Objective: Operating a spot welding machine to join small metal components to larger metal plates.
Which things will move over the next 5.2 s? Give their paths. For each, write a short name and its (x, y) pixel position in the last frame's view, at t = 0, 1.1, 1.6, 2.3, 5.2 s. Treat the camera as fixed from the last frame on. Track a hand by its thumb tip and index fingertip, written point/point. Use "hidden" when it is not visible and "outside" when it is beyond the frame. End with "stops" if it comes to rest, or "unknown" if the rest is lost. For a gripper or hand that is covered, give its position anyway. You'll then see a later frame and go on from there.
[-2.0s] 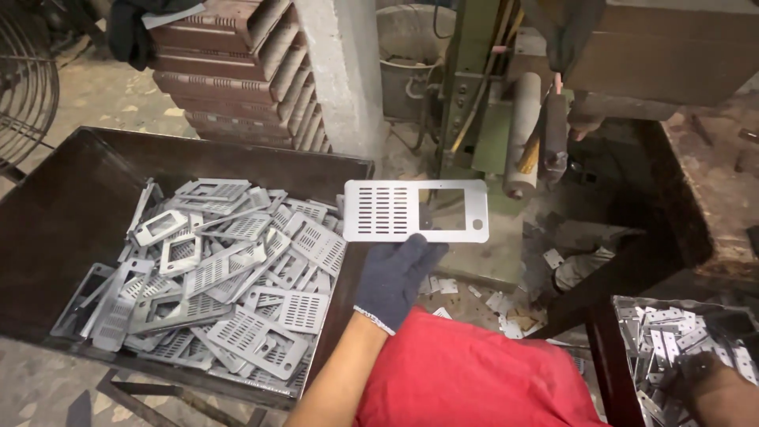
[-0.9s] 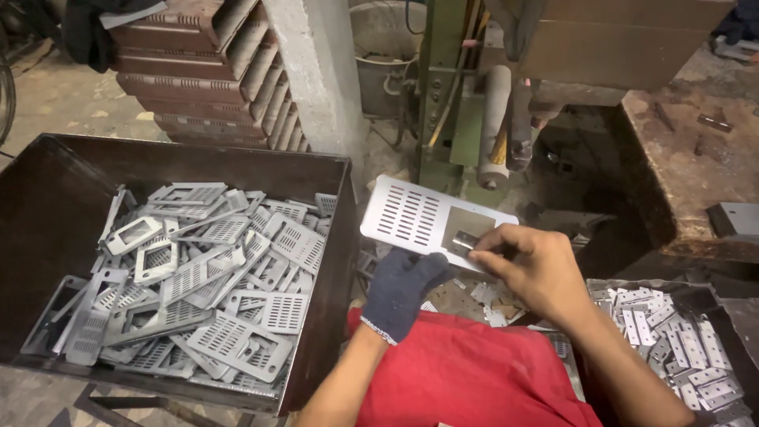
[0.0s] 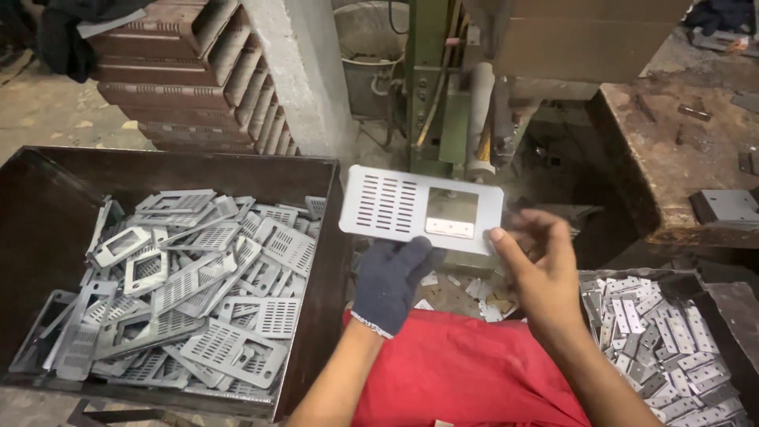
slotted metal plate with window: (421, 210) (453, 191) (480, 121) (481, 127) (403, 333)
small metal hinge: (449, 228) (484, 208) (510, 131) (525, 138) (389, 343)
left hand: (421, 243)/(421, 227) (431, 221)/(443, 217) (465, 139)/(468, 140) (437, 133)/(448, 140) (373, 361)/(383, 344)
right hand: (491, 237)/(508, 217) (540, 224)/(533, 223) (569, 140)/(567, 143) (572, 143)/(569, 147) (705, 221)/outside

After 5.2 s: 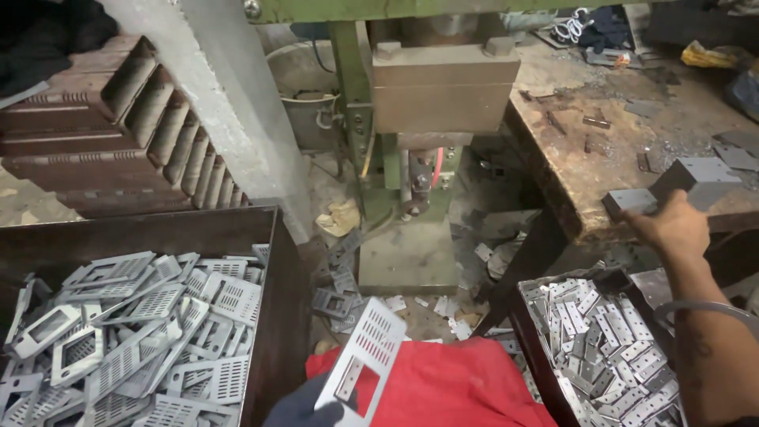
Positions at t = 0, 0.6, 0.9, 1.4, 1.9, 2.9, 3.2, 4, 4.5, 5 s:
slotted metal plate with window: (362, 365) (412, 250) (409, 247) (418, 258) (419, 255) (417, 252) (438, 250) (432, 196) stops
small metal hinge: (349, 378) (392, 269) hidden hidden hidden hidden hidden hidden hidden hidden
small square metal cover: (634, 200) (420, 265) (407, 270) (414, 282) (416, 280) (414, 280) (433, 276) (439, 189) stops
left hand: (333, 402)/(343, 381) (382, 297)/(393, 285) (383, 289)/(393, 273) (391, 298)/(398, 278) (394, 299)/(400, 277) (395, 302)/(400, 280) (408, 295)/(416, 274) (413, 202)/(418, 197) (421, 219)/(400, 190) (420, 214)/(397, 184)
right hand: (621, 215)/(674, 206) (436, 289)/(452, 243) (419, 304)/(434, 243) (442, 262)/(439, 250) (445, 259)/(441, 249) (443, 258)/(440, 246) (465, 256)/(464, 245) (462, 162)/(463, 158) (465, 160)/(467, 155) (467, 151)/(469, 149)

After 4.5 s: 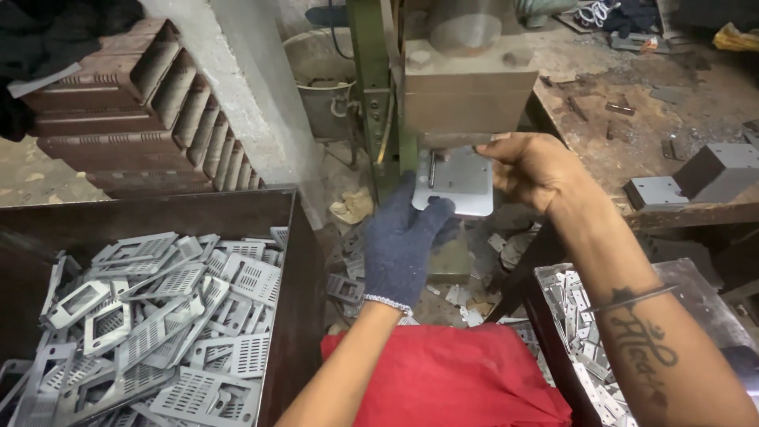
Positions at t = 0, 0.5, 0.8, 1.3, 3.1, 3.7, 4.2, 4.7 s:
slotted metal plate with window: (454, 184) (453, 179) (457, 170) (459, 167) hidden hidden hidden hidden
slotted metal plate with window: hidden hidden hidden hidden (171, 272) (374, 328) (385, 267) (355, 290)
left hand: (443, 202)/(421, 173) (441, 197)/(417, 168) (445, 188)/(424, 161) (448, 186)/(422, 156) (114, 290)/(121, 282) (389, 299)/(388, 285) (372, 292)/(377, 277) (357, 321)/(364, 306)
right hand: (486, 144)/(488, 139) (488, 135)/(490, 133) (487, 130)/(486, 125) (491, 119)/(496, 120) (514, 266)/(495, 255) (396, 326)/(393, 318) (464, 283)/(450, 281) (589, 312)/(612, 312)

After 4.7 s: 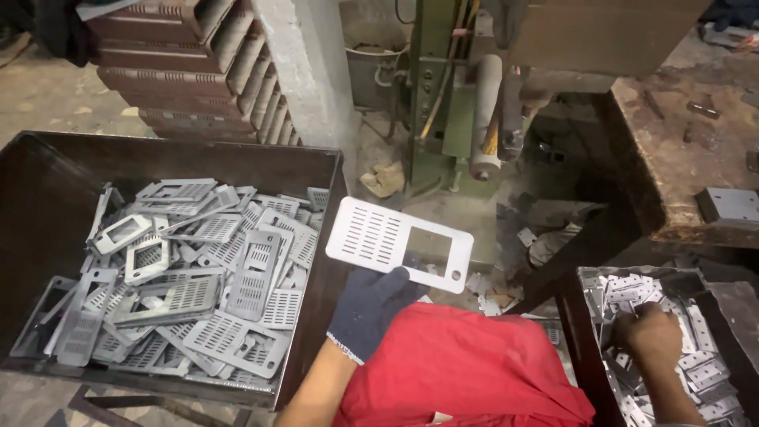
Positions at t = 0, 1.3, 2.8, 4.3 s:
slotted metal plate with window: (400, 244) (449, 218) (498, 109) (508, 115)
small metal hinge: hidden (470, 248) (526, 120) (539, 127)
left hand: (399, 274)/(406, 261) (445, 252)/(452, 246) (481, 129)/(485, 126) (444, 116)/(450, 118)
right hand: (619, 310)/(643, 314) (481, 259)/(483, 252) (572, 139)/(568, 139) (594, 136)/(589, 143)

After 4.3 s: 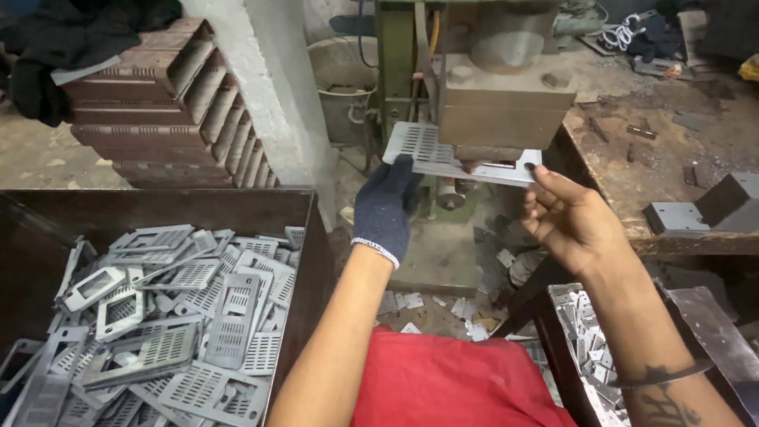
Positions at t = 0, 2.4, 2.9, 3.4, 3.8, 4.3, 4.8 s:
slotted metal plate with window: (463, 155) hidden (368, 410) (369, 407) (422, 311) (442, 284) (442, 286)
small metal hinge: (492, 165) hidden hidden hidden (404, 329) (416, 315) (428, 301)
small square metal cover: hidden (694, 207) (625, 208) (539, 245) (443, 310) (448, 311) (452, 322)
right hand: (542, 172)/(540, 177) (665, 211)/(674, 215) (613, 225)/(650, 218) (535, 269)/(560, 242) (449, 345)/(462, 289) (453, 349)/(458, 288) (483, 305)/(469, 278)

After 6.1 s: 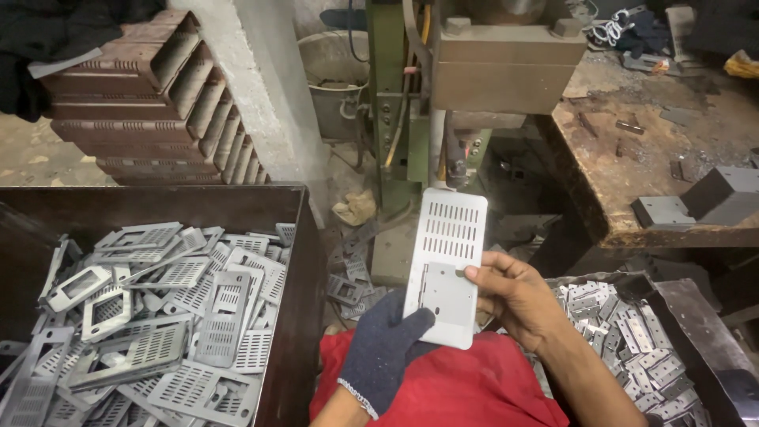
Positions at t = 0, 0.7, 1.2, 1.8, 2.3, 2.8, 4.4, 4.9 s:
slotted metal plate with window: (446, 267) (453, 264) (497, 234) (467, 185) (468, 183) (467, 177) hidden hidden
small square metal cover: (447, 292) (453, 289) (494, 259) (472, 174) (473, 173) (474, 170) hidden hidden
slotted metal plate with window: (223, 318) (223, 318) (223, 318) (223, 318) (223, 318) (223, 318) (219, 317) (210, 331)
left hand: (426, 312)/(434, 297) (429, 306)/(438, 285) (470, 277)/(480, 253) (449, 184)/(456, 184) (459, 202)/(448, 182) (457, 199)/(440, 171) (240, 331)/(220, 314) (258, 341)/(244, 337)
right hand: (472, 270)/(467, 265) (479, 267)/(475, 259) (526, 241)/(521, 228) (495, 150)/(485, 144) (496, 151)/(485, 147) (497, 148)/(488, 138) unknown

